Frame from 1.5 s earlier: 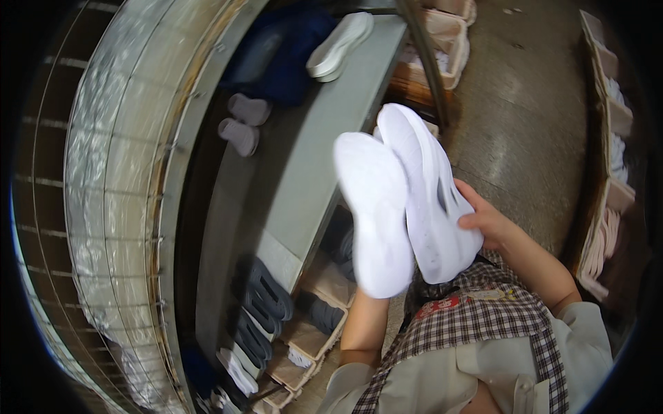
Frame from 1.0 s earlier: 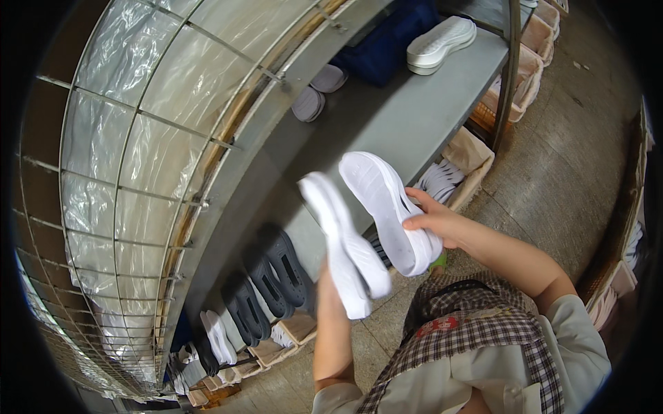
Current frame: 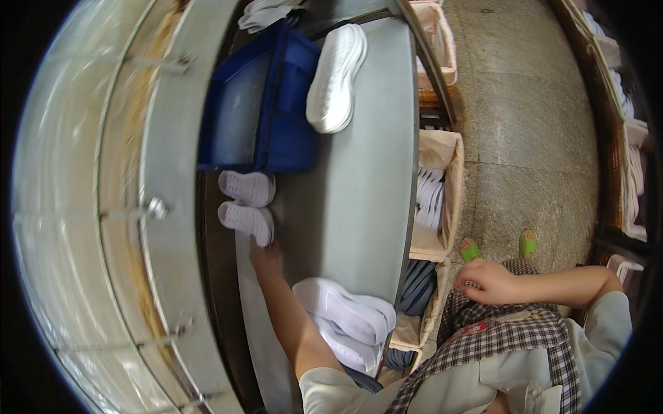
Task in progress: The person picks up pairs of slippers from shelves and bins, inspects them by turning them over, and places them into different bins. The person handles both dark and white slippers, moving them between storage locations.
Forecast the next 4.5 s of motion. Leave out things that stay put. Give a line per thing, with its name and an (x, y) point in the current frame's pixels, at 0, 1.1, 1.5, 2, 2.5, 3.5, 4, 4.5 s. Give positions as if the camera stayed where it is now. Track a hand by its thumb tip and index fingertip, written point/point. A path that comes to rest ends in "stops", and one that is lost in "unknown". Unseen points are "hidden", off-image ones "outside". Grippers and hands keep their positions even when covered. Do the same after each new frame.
stack of white slipper soles: (247, 221) (325, 252) (544, 256) (564, 240) (555, 237) (557, 236) (552, 281) (550, 281)
stack of white slipper soles: (248, 187) (341, 222) (587, 212) (620, 219) (611, 219) (618, 194) (624, 222) (622, 225)
left hand: (255, 237)/(259, 235) (324, 286)/(331, 273) (521, 308)/(488, 265) (541, 223)/(549, 197) (542, 223)/(546, 192) (547, 211)/(539, 179) (548, 219)/(546, 185) (553, 223)/(555, 189)
right hand: (464, 292)/(459, 287) (491, 256)/(483, 243) (561, 254)/(525, 203) (622, 245)/(594, 183) (614, 233)/(585, 187) (603, 278)/(596, 194) (600, 284)/(604, 199) (595, 280)/(602, 202)

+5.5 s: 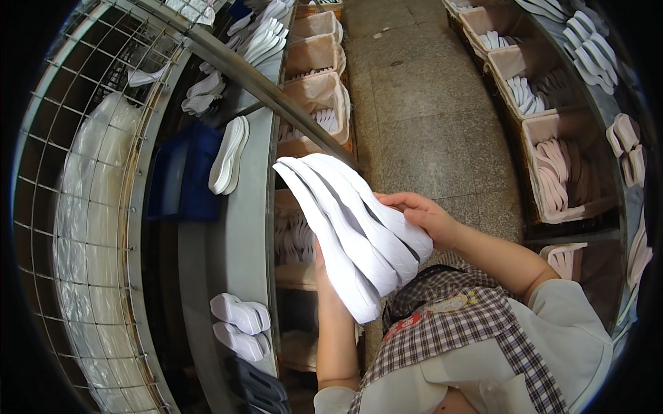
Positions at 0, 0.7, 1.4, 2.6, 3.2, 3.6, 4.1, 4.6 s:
stack of white slipper soles: (334, 240) (323, 255) (304, 256) (309, 251) (300, 252) (298, 260) (246, 269) (235, 255)
stack of white slipper soles: (368, 214) (351, 226) (376, 181) (355, 224) (350, 217) (306, 239) (231, 228) (236, 225)
left hand: (326, 231)/(341, 213) (293, 230)/(311, 205) (299, 258)/(321, 228) (319, 234)/(339, 218) (305, 240)/(322, 223) (283, 263)/(292, 251) (236, 277)/(238, 271) (214, 247)/(198, 247)
right hand: (400, 219)/(380, 201) (402, 269)/(385, 229) (416, 189)/(376, 182) (386, 239)/(365, 210) (375, 235)/(361, 206) (311, 250)/(307, 225) (236, 220)/(235, 225) (282, 202)/(280, 203)

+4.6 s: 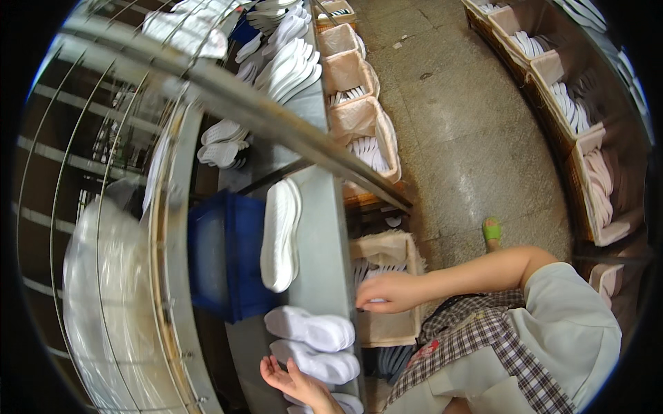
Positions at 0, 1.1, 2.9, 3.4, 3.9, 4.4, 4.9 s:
stack of black-bottomed white soles: (222, 154) (222, 154) (219, 159) (308, 12) outside (388, 13) (388, 11)
left hand: (291, 360)/(267, 357) (261, 84)/(251, 93) (222, 186)/(225, 185) (326, 32)/(321, 44) (375, 3)/(368, 12) (376, 23)/(384, 32) (376, 22)/(387, 28)
right hand: (370, 306)/(365, 304) (457, 107)/(455, 107) (419, 75)/(417, 76) (370, 16)/(363, 23) outside (391, 1)/(385, 11) outside/(384, 6)

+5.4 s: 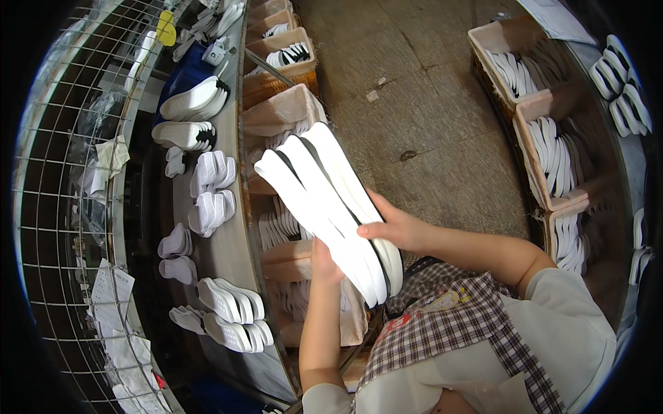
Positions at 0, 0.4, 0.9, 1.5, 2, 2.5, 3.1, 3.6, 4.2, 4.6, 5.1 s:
stack of black-bottomed white soles: (331, 212) (316, 211) (307, 210) (324, 229) (332, 208) (338, 205) (332, 224) (294, 244) (313, 224) (339, 221) (342, 210)
small stack of black-bottomed white soles: (238, 332) (238, 332) (238, 332) (238, 332) (238, 332) (238, 332) (238, 332) (238, 332) (235, 354) (325, 265) (337, 218)
left hand: (322, 223)/(343, 208) (323, 222)/(334, 203) (316, 221)/(324, 202) (320, 219)/(337, 206) (304, 231)/(331, 202) (320, 224)/(331, 200) (336, 220)/(334, 206) (227, 328)/(214, 340) (237, 363)/(238, 354) (332, 289)/(317, 283) (354, 240)/(337, 233)
right hand: (358, 229)/(353, 190) (362, 259)/(355, 195) (373, 265)/(353, 195) (377, 212)/(359, 212) (396, 197)/(359, 182) (390, 216)/(362, 197) (379, 223)/(363, 208) (352, 201)/(329, 222) (369, 185)/(336, 206) (380, 203)/(356, 221) (364, 222)/(369, 208)

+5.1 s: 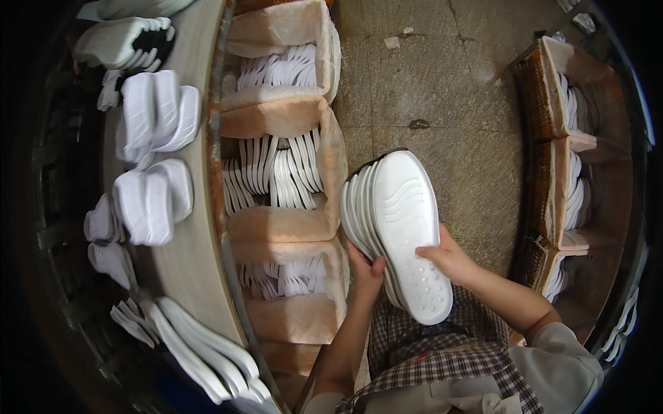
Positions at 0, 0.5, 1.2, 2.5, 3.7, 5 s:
stack of black-bottomed white soles: (407, 236) (295, 173) (312, 182) (301, 192) stops
small stack of black-bottomed white soles: (359, 215) (276, 166) (295, 179) (281, 188) stops
stack of black-bottomed white soles: (135, 322) (135, 322) (135, 322) (135, 322) (138, 363) (436, 325)
left hand: (380, 253)/(348, 231) (286, 186)/(263, 169) (305, 191)/(285, 178) outside (170, 396)/(163, 384) (428, 300)/(440, 289)
right hand: (418, 247)/(417, 217) (299, 200)/(298, 184) (373, 283)/(367, 277) (471, 261)/(465, 251) (396, 306)/(384, 291) (482, 304)/(431, 318)

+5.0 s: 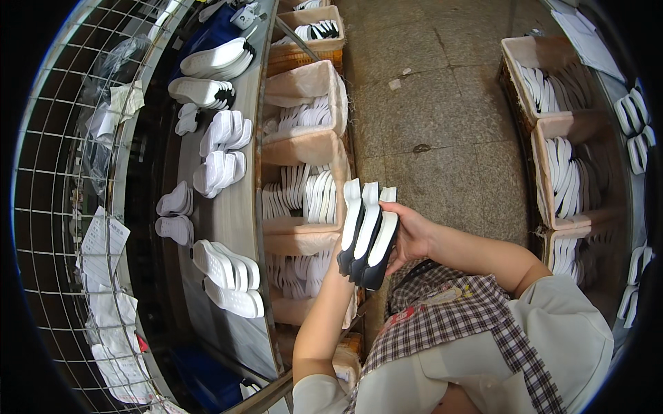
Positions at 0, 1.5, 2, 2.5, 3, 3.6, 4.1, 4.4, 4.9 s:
stack of black-bottomed white soles: (367, 234) (347, 217) (346, 215) (331, 218) (249, 288) (213, 275) (201, 293) (220, 306) (303, 256)
small stack of black-bottomed white soles: (226, 265) (226, 265) (226, 265) (226, 265) (226, 265) (237, 263) (219, 267) (239, 270) (338, 220)
left hand: (362, 218)/(376, 217) (333, 203)/(345, 190) (333, 208)/(346, 197) (305, 212)/(316, 194) (224, 285)/(230, 268) (193, 272)/(205, 262) (193, 289)/(199, 274) (221, 304)/(228, 285) (301, 255)/(312, 230)
right hand: (379, 203)/(363, 229) (376, 221)/(368, 201) (383, 220)/(360, 190) (404, 198)/(368, 191) (271, 282)/(256, 256) (225, 260)/(251, 265) (212, 286)/(223, 263) (222, 288)/(238, 261) (341, 237)/(334, 210)

